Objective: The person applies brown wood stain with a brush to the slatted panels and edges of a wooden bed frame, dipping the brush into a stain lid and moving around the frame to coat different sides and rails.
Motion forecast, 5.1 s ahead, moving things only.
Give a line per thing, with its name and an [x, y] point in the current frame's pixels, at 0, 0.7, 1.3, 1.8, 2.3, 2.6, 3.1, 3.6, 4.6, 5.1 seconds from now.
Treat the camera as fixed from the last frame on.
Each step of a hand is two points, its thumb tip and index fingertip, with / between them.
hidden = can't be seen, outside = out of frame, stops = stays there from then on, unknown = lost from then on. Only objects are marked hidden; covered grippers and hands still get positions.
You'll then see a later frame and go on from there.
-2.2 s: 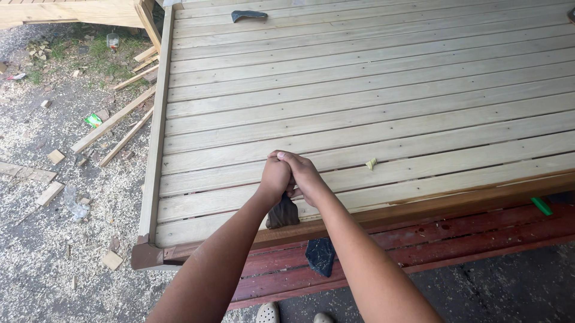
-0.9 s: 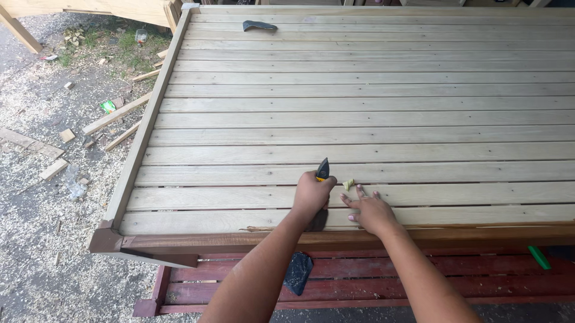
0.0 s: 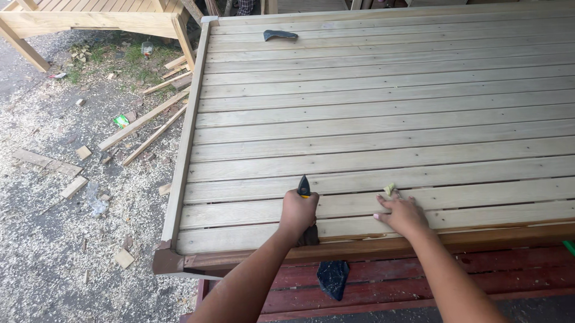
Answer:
paintbrush with black and yellow handle: [306, 205] [219, 212] [311, 206] [196, 216] [237, 210] [195, 218] [190, 220] [178, 190] [191, 243] [168, 197]
left hand: [317, 194]/[313, 204] [231, 198]/[226, 211] [321, 191]/[319, 204] [208, 205]/[203, 219] [249, 200]/[245, 210] [210, 211]/[202, 221] [203, 227]/[196, 222] [193, 178]/[178, 185] [210, 242]/[208, 238] [181, 174]/[175, 186]
right hand: [372, 215]/[374, 194] [300, 225]/[304, 196] [336, 222]/[331, 213] [332, 217]/[315, 197] [312, 224]/[314, 197] [298, 226]/[309, 195] [253, 247]/[258, 201] [249, 249]/[258, 198] [245, 250]/[256, 197] [244, 249]/[254, 197]

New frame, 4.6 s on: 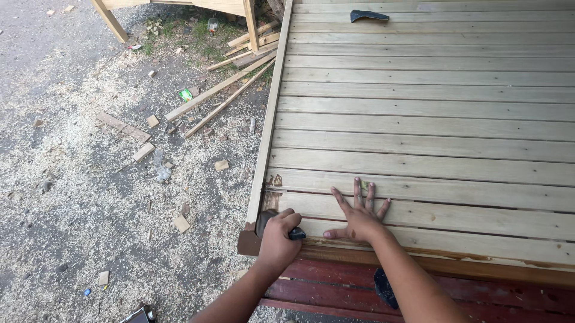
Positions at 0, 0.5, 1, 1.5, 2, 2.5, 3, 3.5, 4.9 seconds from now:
paintbrush with black and yellow handle: [279, 227] [261, 178] [283, 199] [292, 186] [290, 216] [286, 195] [274, 215] [282, 217] [267, 199]
left hand: [296, 229]/[295, 224] [276, 157]/[268, 167] [290, 189]/[286, 189] [302, 184]/[305, 177] [298, 215]/[303, 206] [302, 193]/[303, 188] [290, 208]/[292, 199] [300, 216]/[305, 205] [268, 172]/[249, 179]
right hand: [323, 241]/[334, 188] [321, 240]/[332, 188] [322, 241]/[333, 188] [324, 243]/[333, 190] [323, 245]/[333, 190] [322, 241]/[333, 188] [327, 237]/[334, 188] [333, 244]/[338, 196] [352, 240]/[346, 204]

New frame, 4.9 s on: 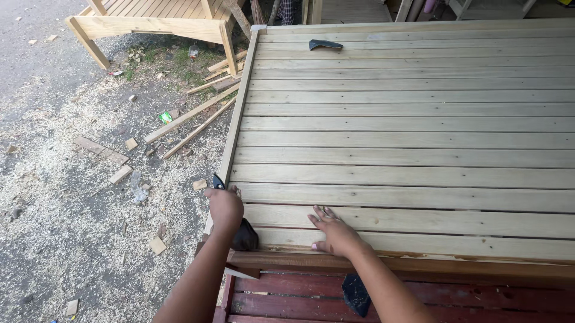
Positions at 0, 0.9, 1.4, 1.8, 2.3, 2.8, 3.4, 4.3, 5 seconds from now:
paintbrush with black and yellow handle: [233, 213] [359, 201] [522, 178] outside outside outside outside outside outside
left hand: [233, 187]/[216, 194] [356, 166]/[338, 177] [526, 149]/[532, 147] outside outside outside outside outside outside
right hand: [314, 249]/[309, 215] [437, 220]/[425, 215] outside outside outside outside outside outside outside

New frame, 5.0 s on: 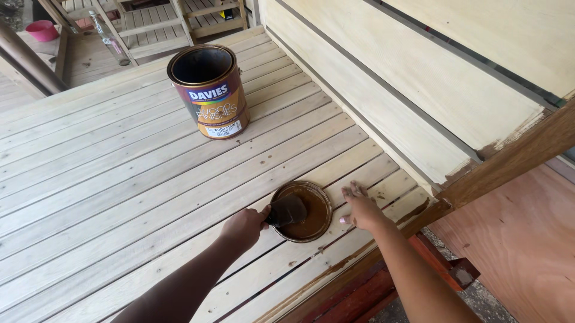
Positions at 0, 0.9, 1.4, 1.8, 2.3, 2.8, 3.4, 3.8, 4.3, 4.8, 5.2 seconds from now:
paintbrush with black and yellow handle: [272, 216] [269, 199] [278, 187] [256, 166] [158, 62] [192, 66] [203, 83] [192, 68] [193, 81] [189, 86] [189, 85]
round stain can lid: [300, 212] [300, 212] [300, 212] [300, 212] [300, 212] [300, 212] [300, 212] [300, 212] [300, 212] [300, 212] [283, 210]
left hand: [265, 221]/[272, 209] [261, 206]/[267, 194] [283, 185]/[272, 184] [253, 159]/[245, 164] [139, 49]/[142, 58] [197, 72]/[196, 61] [205, 69]/[199, 73] [195, 58]/[188, 52] [198, 81]/[189, 77] [196, 87]/[187, 82] [196, 85]/[187, 82]
right hand: [343, 222]/[345, 187] [338, 221]/[340, 185] [330, 224]/[335, 184] [326, 188]/[331, 170] [252, 112]/[255, 94] [228, 85]/[230, 78] [232, 88]/[236, 82] [327, 164]/[334, 172] [322, 202]/[329, 203] [311, 213]/[318, 214] [309, 212]/[314, 210]

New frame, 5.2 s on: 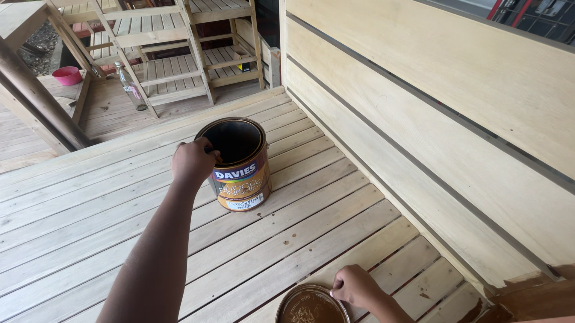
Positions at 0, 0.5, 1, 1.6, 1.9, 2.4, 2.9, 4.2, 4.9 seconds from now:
paintbrush with black and yellow handle: [211, 151] [210, 152] [212, 150] [210, 142] [206, 118] [266, 156] [283, 184] [292, 200] [286, 214]
round stain can lid: [313, 309] [297, 272] [294, 218] [288, 217] stops
left hand: [219, 151]/[209, 148] [219, 153]/[210, 146] [221, 151]/[212, 145] [191, 126]/[188, 126] [185, 94]/[176, 99] [256, 133]/[251, 132] [284, 171]/[279, 169] [296, 193]/[291, 189] [299, 216]/[291, 215]
right hand: [333, 294]/[338, 291] [309, 241]/[314, 238] [321, 217]/[326, 219] [325, 212]/[333, 213] [325, 224]/[333, 218] [326, 234]/[333, 221] [323, 252]/[334, 221] [340, 246]/[335, 218] [340, 247]/[335, 217]

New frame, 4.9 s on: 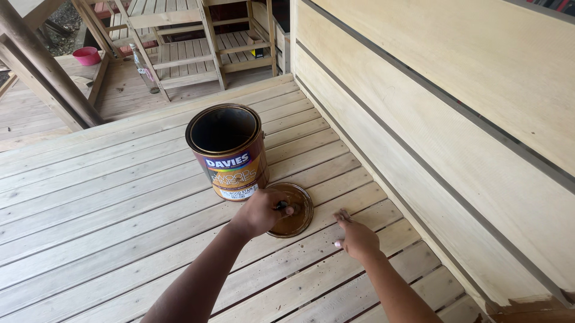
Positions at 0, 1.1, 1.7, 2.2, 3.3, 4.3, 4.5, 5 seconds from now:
paintbrush with black and yellow handle: [282, 207] [272, 191] [241, 200] [236, 205] [242, 211] [214, 227] [193, 237] [100, 298]
round stain can lid: [286, 210] [286, 210] [279, 211] [277, 212] [276, 218] [254, 234] [235, 243] [155, 297]
left hand: [294, 210]/[287, 208] [275, 179]/[269, 180] [227, 190]/[230, 203] [227, 198]/[232, 215] [234, 203]/[239, 217] [203, 219]/[213, 225] [180, 230]/[191, 238] [74, 297]/[101, 298]
right hand: [340, 244]/[337, 213] [337, 240]/[338, 217] [302, 195]/[307, 192] [294, 193]/[299, 190] [298, 201]/[296, 203] [281, 213]/[272, 211] [266, 220]/[256, 216] [202, 251]/[193, 245]

